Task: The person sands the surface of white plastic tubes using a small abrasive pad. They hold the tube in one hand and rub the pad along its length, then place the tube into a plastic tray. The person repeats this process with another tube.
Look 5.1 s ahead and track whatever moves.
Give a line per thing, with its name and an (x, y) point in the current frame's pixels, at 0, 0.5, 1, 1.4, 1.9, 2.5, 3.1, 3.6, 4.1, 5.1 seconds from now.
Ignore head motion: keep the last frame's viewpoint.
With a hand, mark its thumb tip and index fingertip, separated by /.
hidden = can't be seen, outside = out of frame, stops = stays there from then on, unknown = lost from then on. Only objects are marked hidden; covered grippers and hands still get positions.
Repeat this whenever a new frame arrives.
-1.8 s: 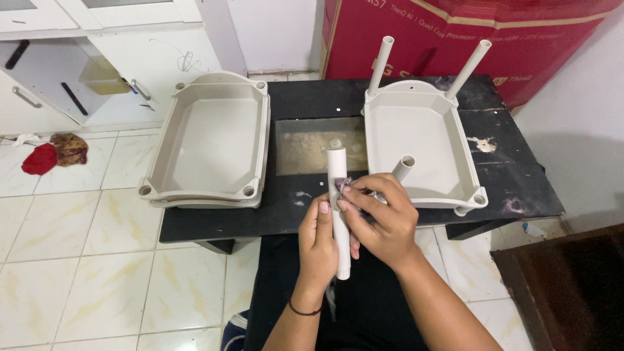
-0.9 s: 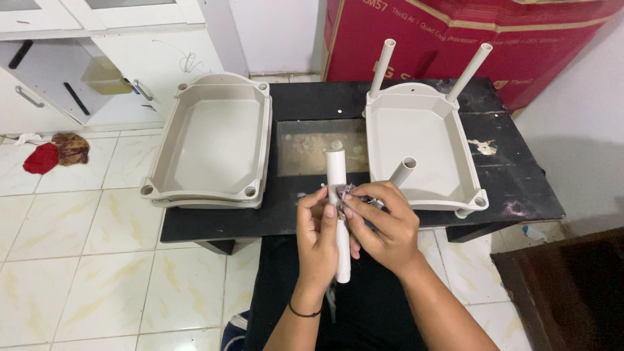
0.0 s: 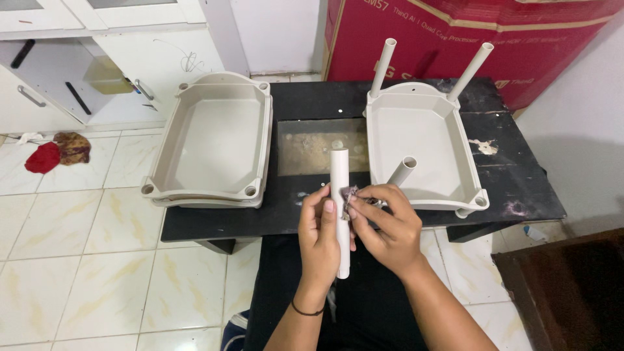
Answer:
small purple-gray abrasive pad: (350, 196) (358, 187) (354, 190) (354, 189) (354, 195) (361, 191) (356, 194) stops
left hand: (329, 202)/(336, 188) (332, 202)/(345, 187) (333, 202)/(346, 188) (335, 203)/(347, 189) (339, 205)/(338, 189) (337, 209)/(341, 189) (342, 207)/(348, 185) (342, 208)/(344, 183) (340, 207)/(344, 183) (335, 210)/(341, 184)
right hand: (353, 208)/(352, 196) (360, 200)/(360, 190) (357, 204)/(358, 193) (358, 204)/(358, 192) (356, 210)/(356, 200) (363, 203)/(364, 192) (357, 208)/(358, 197) stops

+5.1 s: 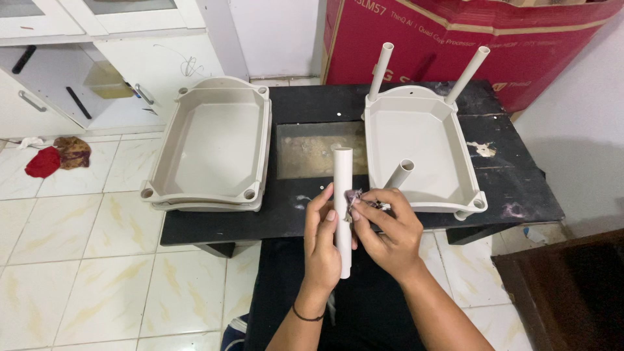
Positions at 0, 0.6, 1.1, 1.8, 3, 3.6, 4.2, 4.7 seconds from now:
white plastic tube: (343, 213) (344, 214) (341, 210) (341, 210) (332, 203) (338, 201) stops
small purple-gray abrasive pad: (353, 198) (352, 195) (349, 203) (348, 199) (340, 200) (350, 189) stops
left hand: (330, 212)/(336, 186) (330, 211)/(350, 188) (331, 211)/(339, 186) (334, 212)/(334, 186) (321, 209)/(322, 180) (330, 213)/(342, 191) (341, 212)/(343, 189) (338, 211)/(339, 187)
right hand: (355, 208)/(355, 199) (355, 208)/(354, 197) (348, 216)/(348, 205) (349, 213)/(350, 204) (343, 215)/(341, 203) (350, 202)/(352, 191) (351, 207)/(351, 196) (350, 209)/(352, 194)

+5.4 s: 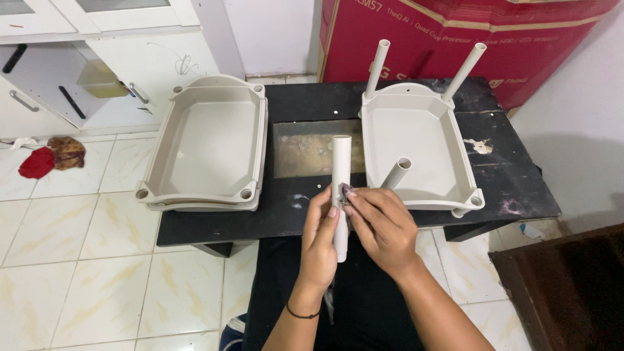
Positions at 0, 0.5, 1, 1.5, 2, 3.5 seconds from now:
small purple-gray abrasive pad: (347, 191) (350, 187) (340, 198) (343, 200) (366, 208) (398, 164)
left hand: (333, 208)/(340, 186) (333, 210)/(338, 187) (332, 209)/(338, 187) (331, 209)/(337, 185) (327, 197)/(335, 179) (345, 208)/(336, 179)
right hand: (347, 205)/(352, 193) (352, 201)/(352, 190) (344, 211)/(345, 199) (345, 211)/(344, 202) (368, 209)/(368, 200) (399, 167)/(399, 160)

